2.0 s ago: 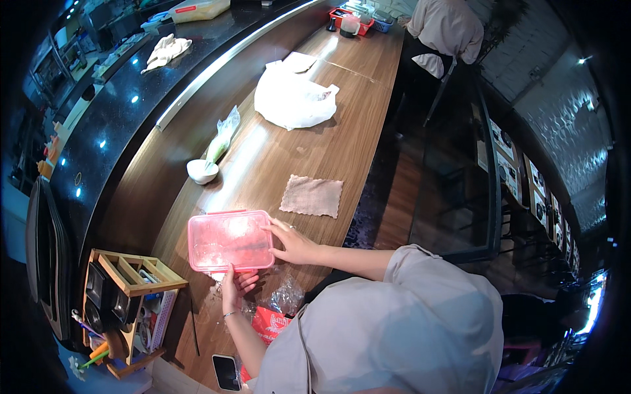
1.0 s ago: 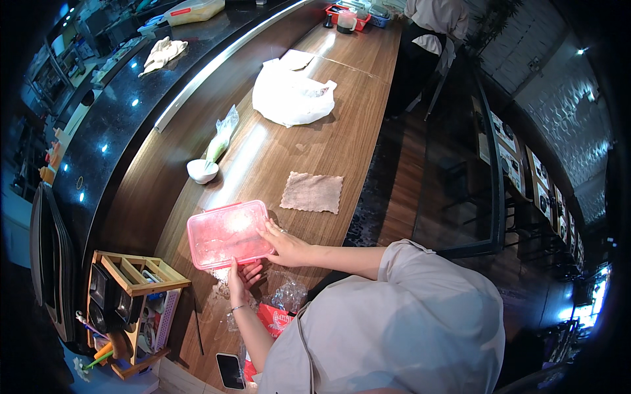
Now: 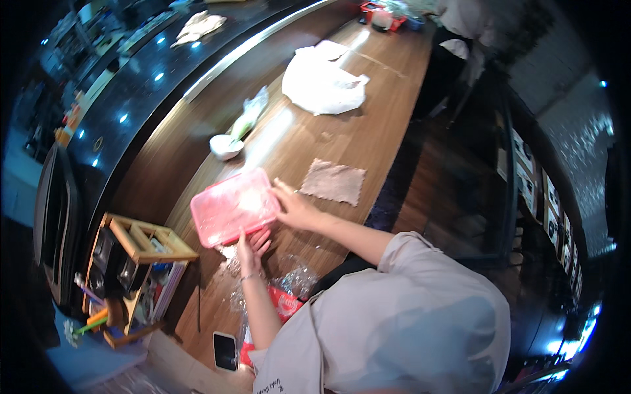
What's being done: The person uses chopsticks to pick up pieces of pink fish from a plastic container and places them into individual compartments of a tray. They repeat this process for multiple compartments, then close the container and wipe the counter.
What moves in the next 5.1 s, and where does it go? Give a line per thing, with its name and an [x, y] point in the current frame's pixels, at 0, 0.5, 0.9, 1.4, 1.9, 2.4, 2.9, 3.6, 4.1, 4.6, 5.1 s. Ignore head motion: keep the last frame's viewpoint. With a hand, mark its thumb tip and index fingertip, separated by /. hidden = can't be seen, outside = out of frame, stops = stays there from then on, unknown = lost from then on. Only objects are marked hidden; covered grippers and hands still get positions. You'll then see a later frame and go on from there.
pink lidded plastic container: [235, 207] [198, 198] [193, 199] stops
pinkish-beige wiping cloth: [333, 181] [333, 181] [332, 179] [281, 193] [278, 241] [236, 272] [227, 281] [262, 279] [324, 223] [310, 191] [318, 191]
red and clear plastic bag: [282, 305] [282, 305] [282, 305] [282, 305] [260, 331] [266, 361] [276, 377] outside [242, 367] [251, 355] [351, 336]
stack of clear plastic cups and lids: hidden hidden hidden hidden hidden [271, 334] [281, 350] [268, 375] [249, 344] [259, 333] [355, 310]
left hand: [239, 226]/[257, 226] [208, 205]/[224, 201] [200, 208]/[219, 201] [219, 337]/[228, 325] [296, 301]/[281, 292] [279, 374]/[275, 360] outside/[283, 376] outside outside/[234, 380] [232, 387]/[238, 367] [310, 366]/[314, 341]
right hand: [275, 212]/[270, 188] [304, 232]/[297, 210] [326, 187]/[320, 170] [269, 194]/[261, 178] [280, 255]/[259, 252] [235, 289]/[216, 274] [230, 298]/[209, 288] [259, 295]/[241, 281] [313, 234]/[305, 214] [292, 200]/[285, 177] [362, 250]/[358, 233]

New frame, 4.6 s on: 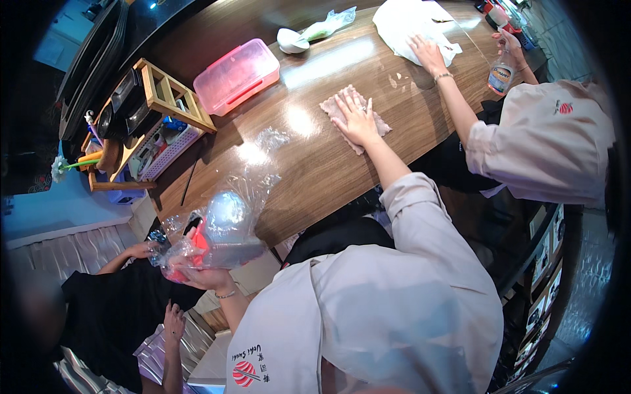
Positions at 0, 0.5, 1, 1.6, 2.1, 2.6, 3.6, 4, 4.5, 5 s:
pinkish-beige wiping cloth: [355, 118] [459, 67] stops
red and clear plastic bag: [207, 241] [314, 275] [485, 297] [510, 270] [539, 251] [548, 242] [570, 146] [536, 64] stops
stack of clear plastic cups and lids: [230, 225] [350, 261] [505, 319] [528, 292] [546, 267] [550, 242] [576, 145] [551, 99] [548, 63] [539, 43]
left hand: [174, 266]/[191, 250] [254, 282]/[276, 259] [468, 269]/[466, 268] [509, 250]/[515, 238] [539, 239]/[533, 245] [559, 242]/[550, 248] [576, 128]/[573, 131] [532, 46]/[530, 47] [528, 63]/[527, 62] [535, 58]/[525, 50]
right hand: [332, 119]/[337, 95] [375, 200]/[380, 180] [483, 298]/[492, 289] [493, 274]/[511, 260] [520, 269]/[530, 258] [522, 247]/[531, 230] [564, 161]/[557, 154] [549, 111]/[542, 106] [547, 72]/[538, 67] [538, 55]/[528, 45]

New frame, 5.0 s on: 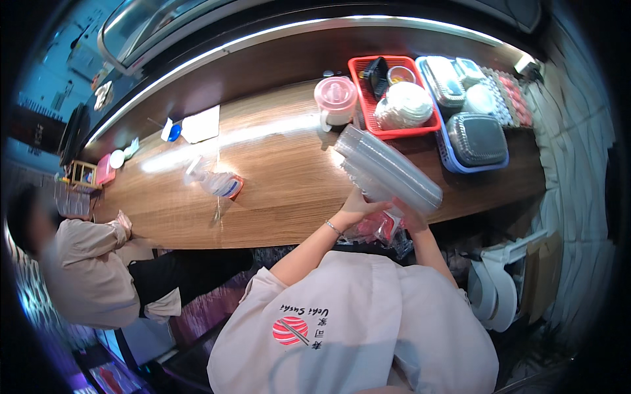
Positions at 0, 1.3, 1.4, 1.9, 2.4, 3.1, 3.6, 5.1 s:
red and clear plastic bag: [375, 227] [375, 227] [375, 227] [375, 227] [375, 227] [375, 227] [350, 261] [204, 360]
stack of clear plastic cups and lids: [386, 171] [390, 88] [384, 86] [367, 99] [381, 90] [398, 95] [386, 101] hidden
left hand: [388, 205]/[382, 180] [330, 196]/[332, 195] [325, 203]/[327, 201] [325, 209]/[328, 206] [330, 207]/[334, 205] [326, 207]/[329, 204] [349, 223]/[352, 224] [211, 364]/[208, 366]
right hand: [391, 200]/[401, 169] [378, 109]/[398, 86] [371, 112]/[391, 86] [361, 120]/[377, 96] [361, 119]/[383, 85] [374, 125]/[394, 91] [358, 268]/[341, 263] [201, 351]/[215, 361]

